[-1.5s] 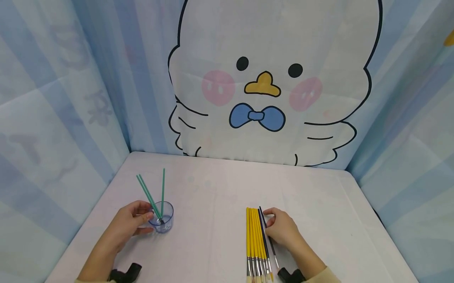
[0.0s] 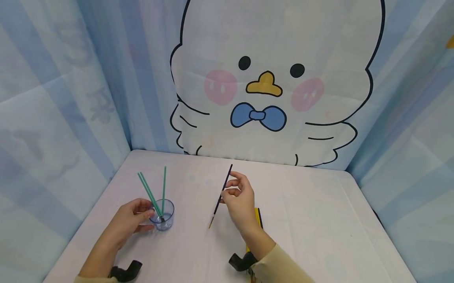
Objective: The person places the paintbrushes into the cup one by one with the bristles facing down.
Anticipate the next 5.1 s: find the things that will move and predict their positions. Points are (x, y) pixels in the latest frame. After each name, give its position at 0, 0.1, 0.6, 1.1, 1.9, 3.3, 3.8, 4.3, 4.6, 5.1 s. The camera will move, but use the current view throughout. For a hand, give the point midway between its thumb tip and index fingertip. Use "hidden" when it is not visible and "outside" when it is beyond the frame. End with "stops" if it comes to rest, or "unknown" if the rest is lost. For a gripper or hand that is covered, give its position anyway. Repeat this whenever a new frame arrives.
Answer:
thin dark blue paintbrush: (221, 197) (216, 194) (192, 186) (180, 186) (168, 194) (163, 196) stops
right hand: (227, 182) (222, 180) (201, 173) (187, 172) (171, 180) (198, 188) (214, 193) (232, 196) (245, 199) (262, 208)

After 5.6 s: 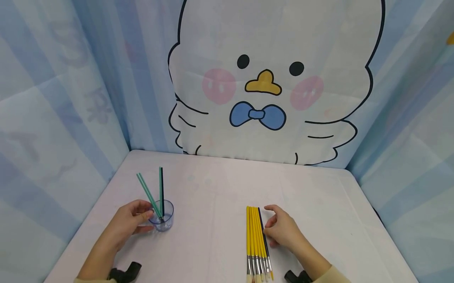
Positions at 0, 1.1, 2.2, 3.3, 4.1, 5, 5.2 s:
dark blue paintbrush: (266, 243) (270, 244) (238, 215) (195, 188) (178, 187) (169, 196) (164, 194)
right hand: (265, 218) (265, 223) (242, 196) (204, 172) (185, 172) (172, 181) (171, 182)

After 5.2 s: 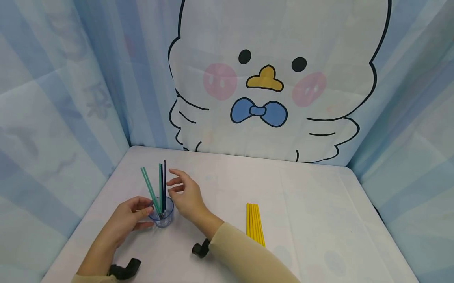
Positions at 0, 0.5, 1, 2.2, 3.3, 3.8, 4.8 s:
right hand: (172, 179) (180, 180) (191, 182) (231, 191) (261, 206) (263, 216) (265, 220)

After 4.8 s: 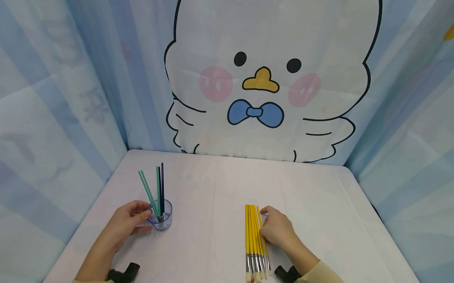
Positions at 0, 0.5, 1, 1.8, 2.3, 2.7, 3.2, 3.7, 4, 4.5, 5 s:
thin yellow paintbrush: (265, 241) (265, 240) (261, 236) (232, 214) (211, 205) (196, 196) (183, 186) (176, 190) (173, 194) (169, 196) (167, 195)
right hand: (263, 220) (264, 220) (258, 217) (235, 196) (217, 187) (204, 179) (190, 172) (182, 176) (177, 179) (173, 181) (179, 182)

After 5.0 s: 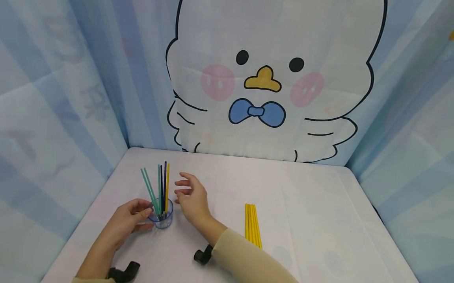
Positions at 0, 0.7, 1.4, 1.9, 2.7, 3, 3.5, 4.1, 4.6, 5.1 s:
right hand: (180, 181) (196, 185) (217, 188) (232, 194) (253, 206) (258, 211) (259, 219) (260, 223) stops

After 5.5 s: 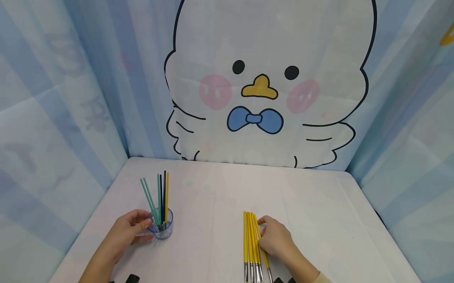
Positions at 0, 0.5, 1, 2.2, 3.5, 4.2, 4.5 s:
yellow paintbrush: (264, 250) (258, 245) (240, 229) (198, 203) (174, 199) (167, 201) (167, 201)
right hand: (262, 231) (255, 224) (241, 209) (206, 187) (179, 185) (172, 188) (178, 189)

